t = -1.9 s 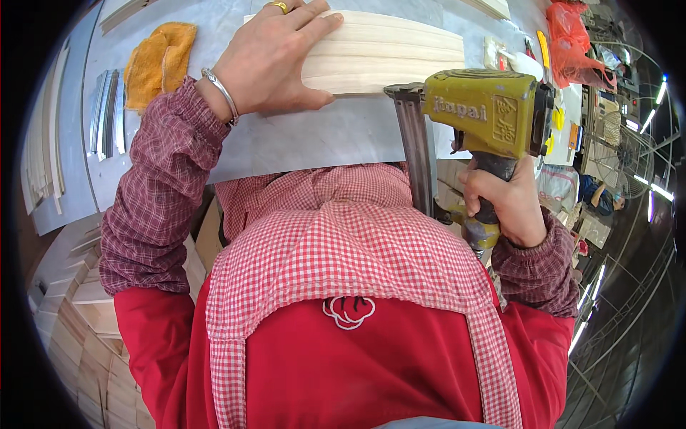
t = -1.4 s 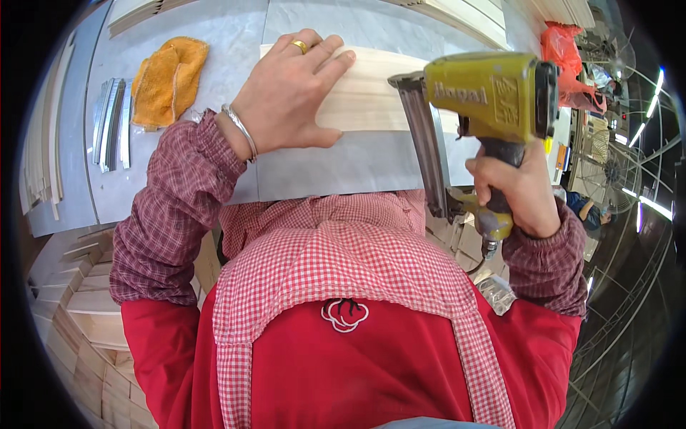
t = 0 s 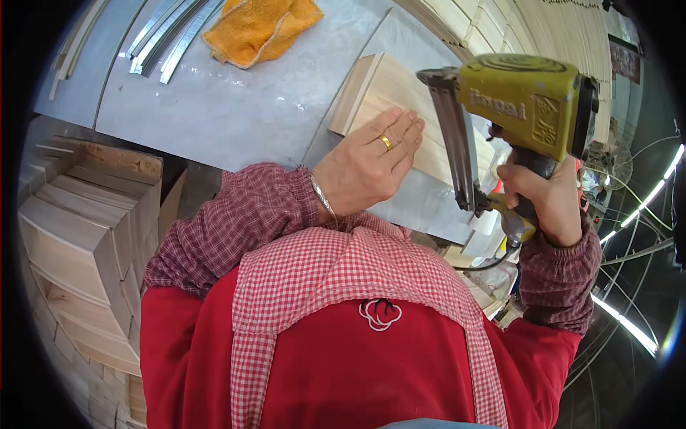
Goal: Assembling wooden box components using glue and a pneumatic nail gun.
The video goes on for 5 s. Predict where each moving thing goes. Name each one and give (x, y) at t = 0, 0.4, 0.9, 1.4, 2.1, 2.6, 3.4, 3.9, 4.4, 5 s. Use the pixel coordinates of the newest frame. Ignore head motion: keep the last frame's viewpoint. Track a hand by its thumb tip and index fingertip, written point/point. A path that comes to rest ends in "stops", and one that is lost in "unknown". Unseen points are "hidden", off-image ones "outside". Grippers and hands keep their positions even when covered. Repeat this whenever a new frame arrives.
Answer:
yellow-green pneumatic nail gun: (514, 123) (520, 100) (506, 103) (508, 102) (511, 102) (507, 115) (488, 165) (462, 161) (576, 223) (525, 251)
rectangular wooden box: (413, 116) (413, 109) (408, 134) (411, 132) (413, 136) (398, 132) (402, 121) (396, 117) (442, 156) (432, 155)
left hand: (403, 154)/(419, 136) (411, 166)/(431, 146) (410, 186)/(428, 169) (422, 200)/(437, 186) (421, 201)/(435, 189) (424, 197)/(438, 185) (409, 200)/(426, 194) (408, 197)/(427, 188) (392, 185)/(425, 176) (392, 173)/(448, 128)
right hand: (505, 172)/(504, 154) (513, 166)/(509, 141) (507, 171)/(508, 154) unknown

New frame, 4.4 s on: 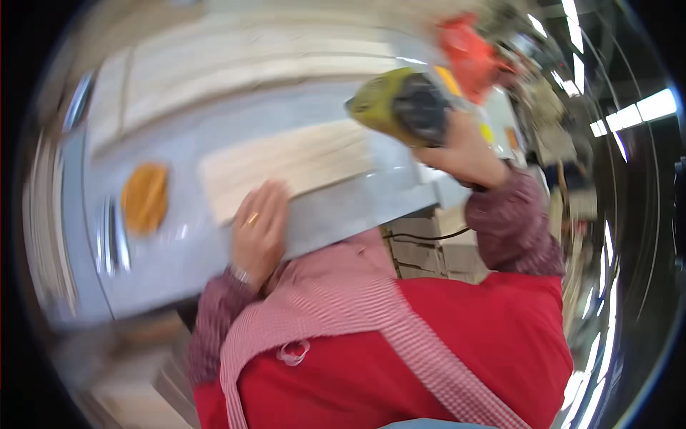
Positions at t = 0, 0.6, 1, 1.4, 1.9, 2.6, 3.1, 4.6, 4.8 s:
yellow-green pneumatic nail gun: (402, 109) (458, 143) (452, 146) (457, 150) stops
rectangular wooden box: (287, 168) (292, 168) (261, 113) (201, 165) (146, 307) outside (130, 399) hidden hidden
glue bottle with white nozzle: hidden (436, 113) (436, 113) (436, 113) (436, 113) (436, 113) (436, 113) (427, 119) (449, 100)
left hand: (277, 214)/(287, 192) (279, 204)/(279, 146) (250, 149)/(227, 117) (158, 205)/(189, 175) (164, 325)/(129, 319) outside (131, 419)/(136, 414) (259, 178)/(260, 169) (254, 157)/(253, 134)
right hand: (421, 150)/(416, 130) (460, 165)/(467, 159) (446, 160)/(462, 150) (307, 179)/(287, 136) (225, 299)/(179, 266) (247, 258)/(228, 250) (285, 230)/(272, 220) (437, 129)/(429, 108) (447, 115)/(448, 97)

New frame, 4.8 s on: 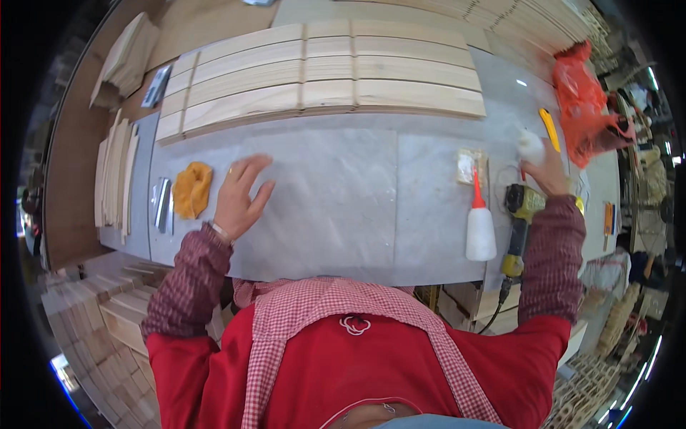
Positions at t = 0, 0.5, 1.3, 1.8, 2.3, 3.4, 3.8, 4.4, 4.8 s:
glue bottle with white nozzle: (531, 147) (511, 160) (470, 119) (432, 51) outside (172, 50) (166, 80) (157, 89) (153, 90)
left hand: (271, 184)/(271, 162) (302, 19)/(295, 19) (309, 28)/(303, 28) (277, 45)/(269, 35) (284, 41)/(277, 31) (274, 31)/(270, 13) (263, 34)/(265, 14) (286, 26)/(293, 8) (283, 26)/(285, 7)
right hand: (525, 165)/(533, 142) (508, 174)/(515, 142) (470, 130)/(473, 108) (446, 60)/(446, 45) outside (156, 43)/(174, 43) (143, 81)/(161, 65) (133, 97)/(147, 80) (139, 98)/(136, 80)

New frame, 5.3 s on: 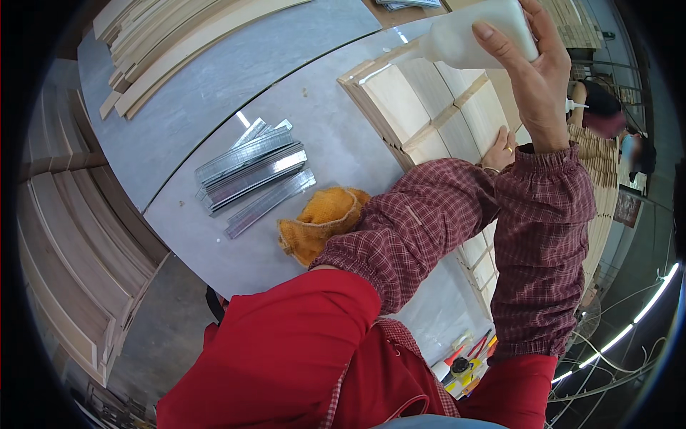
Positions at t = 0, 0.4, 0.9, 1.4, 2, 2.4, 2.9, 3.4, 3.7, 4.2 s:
glue bottle with white nozzle: (477, 35) (484, 29) (494, 29) (502, 22) (517, 23) (542, 78) (527, 137) (516, 117) (512, 116) (500, 138)
left hand: (502, 138)/(515, 131) (503, 136)/(512, 128) (507, 129)/(521, 121) (503, 134)/(522, 131) (502, 131)/(523, 132) (499, 150)/(509, 136) (478, 213)/(486, 189) (424, 245)/(449, 209) (419, 245)/(447, 211) (426, 248)/(452, 215)
right hand: (477, 32)/outside (486, 27)/outside (492, 28)/(515, 1) (498, 25)/outside (509, 19)/outside (567, 75)/(557, 74) (545, 143)/(530, 135) (529, 118)/(527, 131) (521, 114)/(530, 132) (507, 138)/(520, 152)

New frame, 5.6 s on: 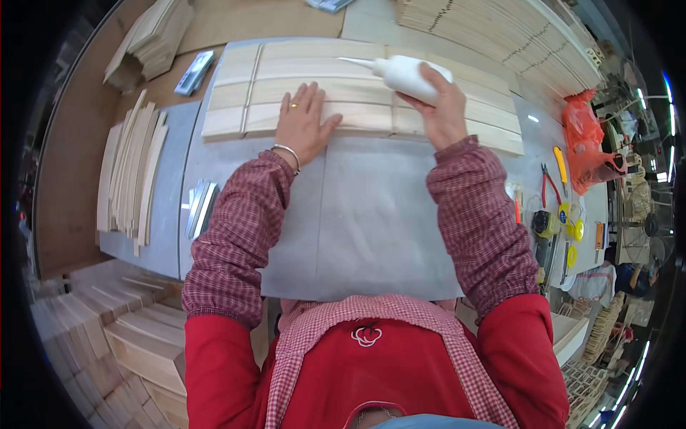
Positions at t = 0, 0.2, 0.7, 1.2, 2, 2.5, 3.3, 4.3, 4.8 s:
glue bottle with white nozzle: (411, 77) (446, 73) (429, 52) (441, 95) (477, 126) (470, 70) (483, 124) (552, 178) (539, 199)
left hand: (339, 118)/(324, 92) (347, 81)/(330, 58) (353, 77)/(333, 57) stops
right hand: (422, 68)/(423, 71) (454, 65)/(457, 72) (430, 49)/(448, 55) (439, 95)/(460, 93) (486, 122)/(485, 123) (473, 64)/(483, 74) (483, 122)/(499, 123) (570, 179)/(554, 173) (553, 184)/(543, 193)

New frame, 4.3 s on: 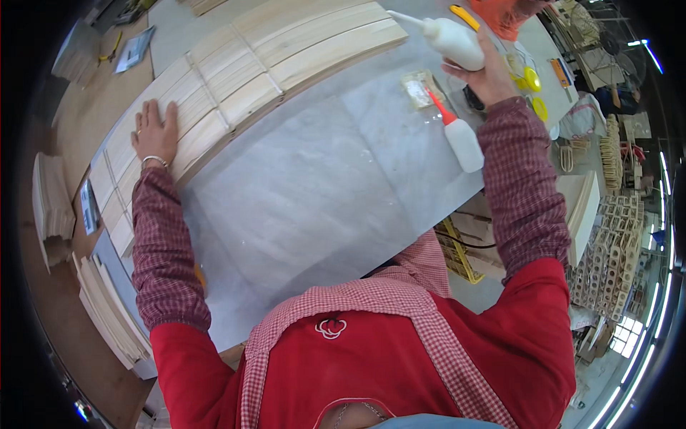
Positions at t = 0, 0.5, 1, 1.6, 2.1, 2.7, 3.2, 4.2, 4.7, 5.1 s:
glue bottle with white nozzle: (453, 43) (461, 71) stops
long grooved wooden strip: (238, 107) (238, 107) (238, 107) (237, 107) (252, 130) (298, 191) (305, 189) (300, 208) stops
left hand: (172, 109)/(152, 104) (167, 149)/(151, 134) (180, 177)/(163, 154) (140, 196)/(135, 187) (121, 254)/(130, 245) (174, 307)/(177, 300) (181, 316)/(176, 308) (249, 294)/(221, 278) (260, 291)/(224, 266) (264, 289)/(227, 265)
right hand: (478, 31)/(457, 35) (467, 46)/(465, 61) (457, 52)/(459, 56) (337, 39)/(335, 47) (390, 77)/(382, 78) (431, 129)/(425, 122) (398, 150)/(401, 137) (324, 250)/(280, 236) (323, 250)/(283, 235) (325, 249)/(285, 232)

